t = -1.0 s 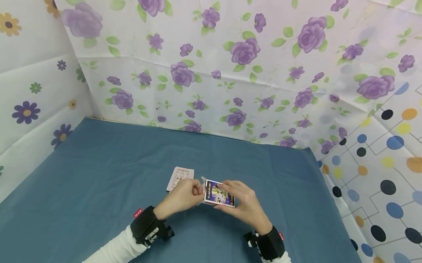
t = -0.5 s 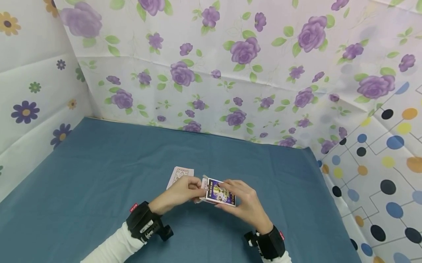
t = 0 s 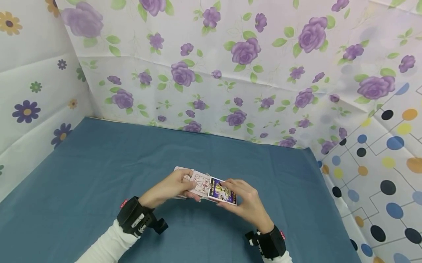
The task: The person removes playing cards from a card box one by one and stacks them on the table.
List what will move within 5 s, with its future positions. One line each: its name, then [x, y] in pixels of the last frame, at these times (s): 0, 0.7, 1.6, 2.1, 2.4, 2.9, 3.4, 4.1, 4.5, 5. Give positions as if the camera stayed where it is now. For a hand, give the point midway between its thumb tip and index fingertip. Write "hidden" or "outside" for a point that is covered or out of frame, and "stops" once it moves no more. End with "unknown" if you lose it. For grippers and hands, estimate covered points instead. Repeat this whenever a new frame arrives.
red-backed playing card: [198, 183] [197, 179] [185, 173] [180, 177] [180, 179] [180, 179] [180, 179] [180, 179] [180, 179] hidden
left hand: [197, 181] [186, 167] [175, 159] [172, 167] [171, 169] [195, 174] [201, 195] [197, 190] [194, 186] [190, 182]

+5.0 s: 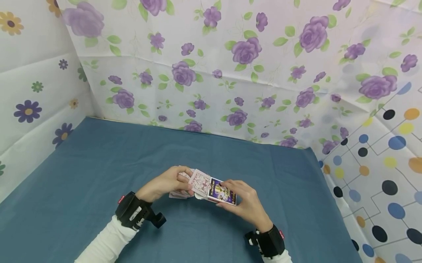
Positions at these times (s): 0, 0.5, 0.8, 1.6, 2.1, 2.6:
red-backed playing card: [200, 183] [193, 177] [183, 174] [179, 180] stops
left hand: [191, 181] [184, 168] [179, 165] [174, 169] [202, 177] [215, 191]

